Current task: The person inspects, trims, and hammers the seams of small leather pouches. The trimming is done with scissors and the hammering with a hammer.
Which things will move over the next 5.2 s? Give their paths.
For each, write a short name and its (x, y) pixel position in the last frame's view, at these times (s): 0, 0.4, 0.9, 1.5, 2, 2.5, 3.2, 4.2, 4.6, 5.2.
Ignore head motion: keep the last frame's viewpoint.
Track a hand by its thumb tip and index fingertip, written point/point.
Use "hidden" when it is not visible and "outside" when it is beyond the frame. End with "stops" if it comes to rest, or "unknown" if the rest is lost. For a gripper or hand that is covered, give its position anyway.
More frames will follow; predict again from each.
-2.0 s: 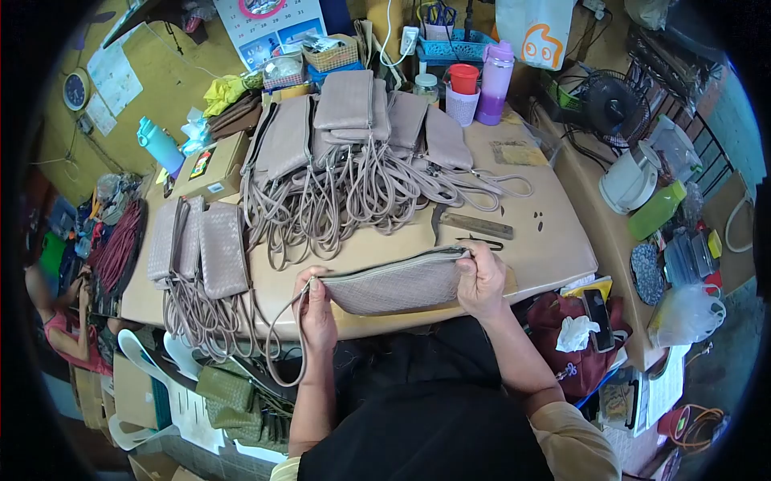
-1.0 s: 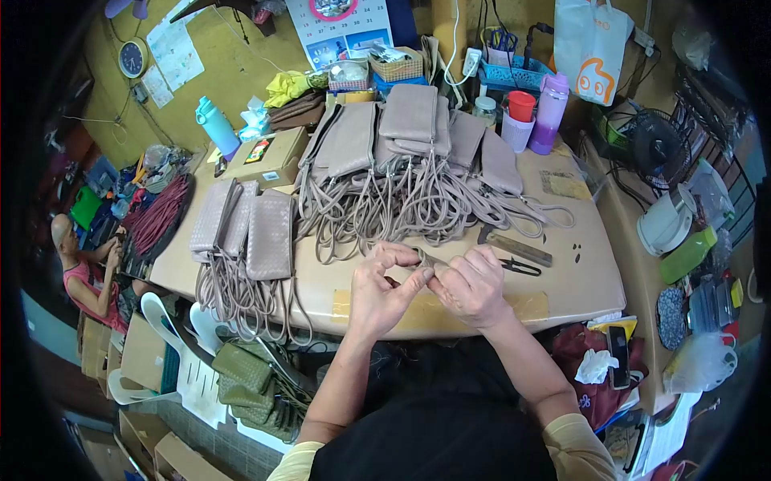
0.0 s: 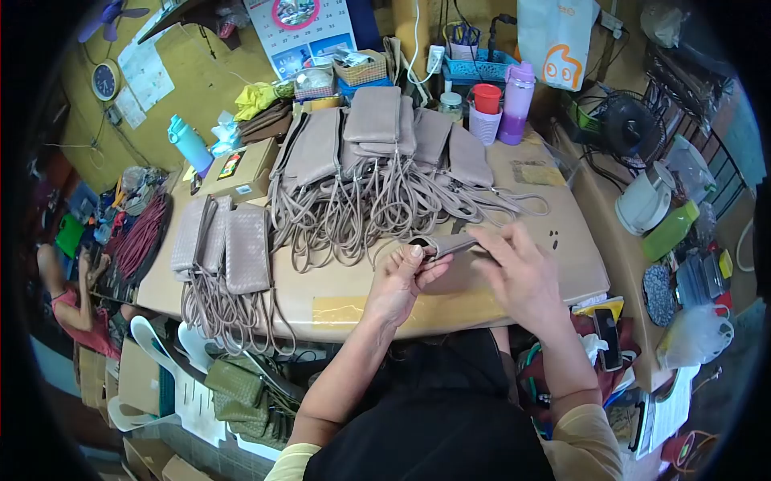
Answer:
taupe woven leather pouch with wrist strap: (443, 247) (366, 263) (363, 274) (364, 271) (368, 264) (370, 259) (379, 276) (415, 309) (415, 295) (409, 301)
small black thread scissors: (482, 250) (458, 259) (442, 268) (425, 273) (426, 267) (463, 258) (486, 269) stops
left hand: (415, 246)/(428, 252) (437, 263)/(425, 253) (409, 267)/(409, 271) (411, 263)/(410, 269) (410, 267)/(407, 270) (409, 266)/(410, 268) (356, 324)/(339, 306) (342, 293)/(353, 300) (349, 294)/(351, 281) (404, 282)/(411, 271)
right hand: (485, 264)/(485, 226) (440, 265)/(441, 252) (446, 281)/(448, 258) (429, 281)/(438, 264) (429, 278)/(437, 265) (457, 265)/(466, 257) (430, 258)/(430, 264) (490, 269)/(482, 283) (487, 285)/(487, 278) (446, 285)/(450, 280)

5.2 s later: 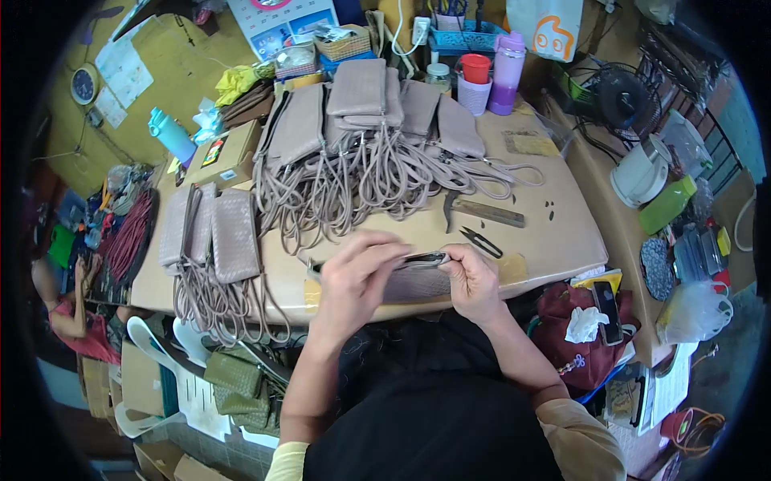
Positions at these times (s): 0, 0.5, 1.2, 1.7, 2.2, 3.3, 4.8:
taupe woven leather pouch with wrist strap: (404, 279) (403, 303) (380, 257) (355, 255) (378, 264) (413, 270) (345, 297)
left hand: (397, 259)/(404, 246) (414, 242)/(418, 234) (384, 297)/(367, 261) (402, 253)/(400, 244) (330, 265)/(324, 256) (370, 298)/(367, 289) (259, 281)/(270, 277)
right hand: (441, 260)/(445, 254) (432, 243)/(430, 241) (445, 232)/(445, 226) (422, 254)/(420, 250) (432, 270)/(446, 265) (367, 300)/(388, 293) (498, 254)/(485, 226)

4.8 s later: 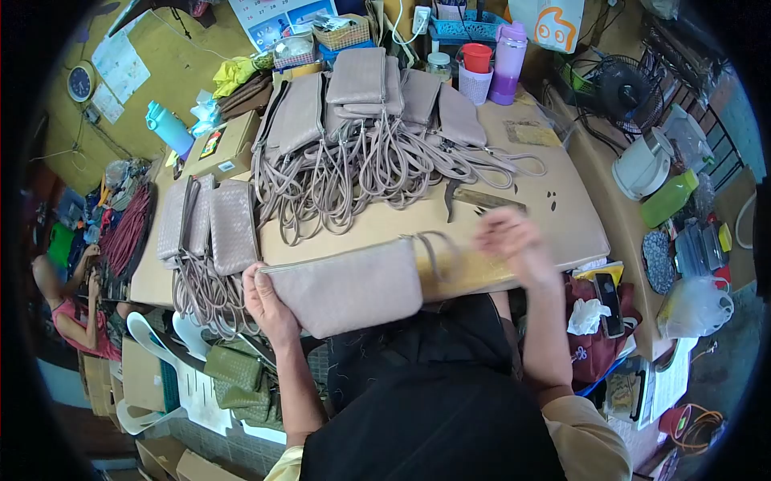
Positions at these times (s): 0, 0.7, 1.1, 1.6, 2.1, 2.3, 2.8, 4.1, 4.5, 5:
taupe woven leather pouch with wrist strap: (346, 287) (388, 283) (388, 278) (416, 290) (401, 297) (301, 265) (360, 256) (408, 251) (393, 238) (397, 230)
small black thread scissors: (484, 215) (484, 215) (484, 215) (484, 215) (484, 215) (484, 215) (505, 190) (508, 190) (508, 188) (424, 230)
left hand: (257, 272)/(268, 268) (322, 275)/(336, 271) (324, 277)/(334, 271) (361, 288)/(364, 278) (327, 273)/(342, 285) (229, 292)/(240, 299) (430, 307)/(433, 272) (443, 294)/(458, 278) (422, 269)/(428, 263) (373, 237)/(375, 238)
right hand: (502, 243)/(488, 215) (437, 259)/(441, 256) (443, 255)/(443, 254) (480, 243)/(467, 248) (479, 261)/(479, 273) (486, 238)/(492, 225) (513, 195)/(509, 184) (500, 218)/(493, 198) (510, 190)/(511, 184) (414, 235)/(414, 214)

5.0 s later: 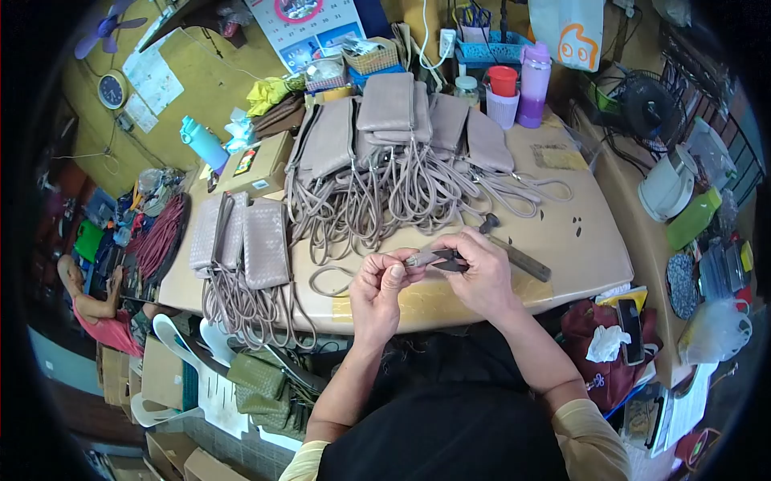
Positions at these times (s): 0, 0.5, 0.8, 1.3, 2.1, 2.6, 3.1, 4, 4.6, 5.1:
taupe woven leather pouch with wrist strap: (422, 259) (411, 268) (401, 269) (402, 266) (395, 265) (416, 239) (412, 265) (423, 270) (433, 303) (433, 305)
small black thread scissors: (446, 260) (432, 239) (420, 239) (409, 251) (400, 251) (471, 214) (548, 234) stops
hammer with wooden handle: (516, 255) (516, 255) (516, 255) (516, 255) (516, 255) (516, 255) (516, 255) (507, 284) (506, 283) (475, 237)
left hand: (398, 264)/(400, 265) (396, 247)/(394, 239) (374, 247)/(359, 228) (380, 252)/(380, 252) (368, 250)/(375, 256) (364, 255)/(370, 258) (418, 312)/(431, 310) (453, 325)/(453, 297) (427, 366)/(437, 341) (442, 319)/(441, 286)
right hand: (438, 263)/(438, 243) (417, 252)/(423, 230) (420, 247)/(417, 220) (416, 255)/(414, 238) (406, 262)/(405, 241) (464, 223)/(474, 212) (504, 264)/(511, 245) (508, 303)/(512, 273) (511, 300)/(508, 270) (474, 260)/(464, 225)

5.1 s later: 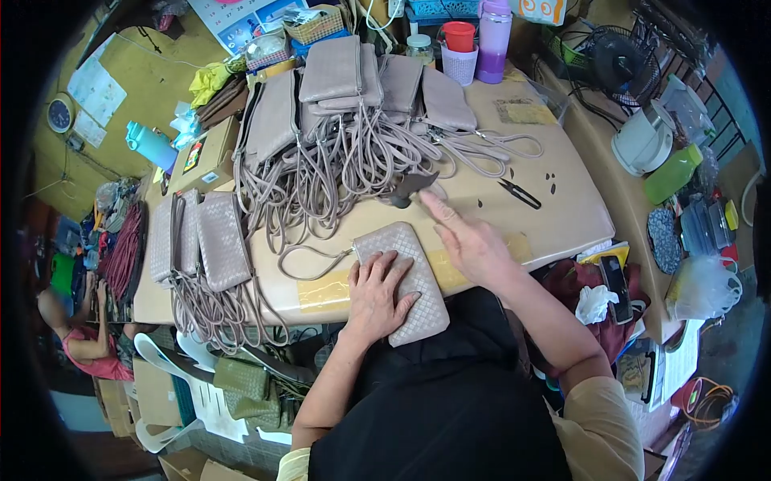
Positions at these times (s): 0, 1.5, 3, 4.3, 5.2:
taupe woven leather pouch with wrist strap: (404, 283) (392, 248) (391, 252) (193, 232) (204, 227)
hammer with wooden handle: (440, 208) (491, 248) (487, 262) (409, 241) (453, 206)
left hand: (416, 297)/(410, 261) (420, 290)/(416, 259) (419, 294)/(417, 255) (236, 238)/(201, 218) (236, 155)/(232, 153)
right hand: (442, 231)/(427, 194) (497, 273)/(475, 237) (486, 282)/(467, 246) (459, 237)/(446, 213) (505, 198)/(511, 189)

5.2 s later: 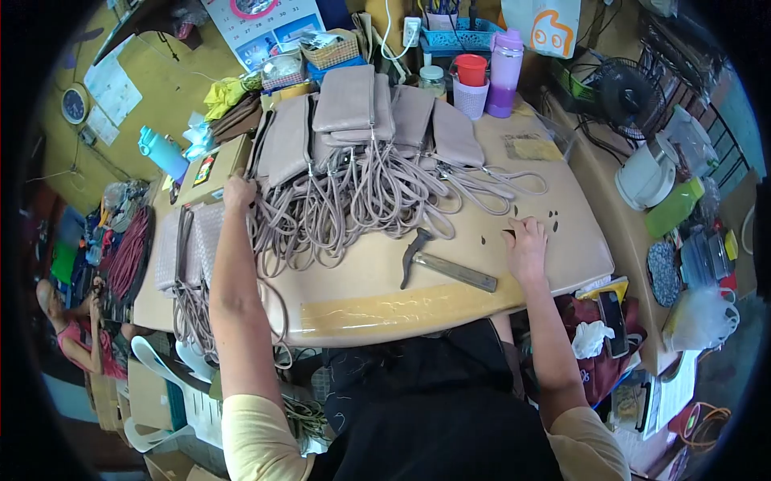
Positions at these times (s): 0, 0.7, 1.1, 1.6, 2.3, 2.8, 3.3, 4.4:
taupe woven leather pouch with wrist strap: (259, 144) (253, 149) (221, 162) (332, 351) (393, 351) (358, 303) (345, 290) (381, 286)
small black thread scissors: (512, 233) (509, 243) (532, 245) (422, 307) (419, 283) (386, 289) (354, 281) (444, 304)
left hand: (248, 175)/(244, 172) (250, 173)/(246, 182) (199, 164)/(200, 161) (386, 346)/(382, 336) (366, 303)/(371, 285) (362, 291)/(359, 284) (326, 273)/(338, 277) (401, 318)/(398, 314)
right hand: (508, 235)/(514, 226) (493, 258)/(507, 238) (524, 255)/(525, 243) (418, 309)/(410, 299) (404, 296)/(407, 280) (399, 284)/(390, 274) (382, 288)/(369, 267) (426, 306)/(424, 293)

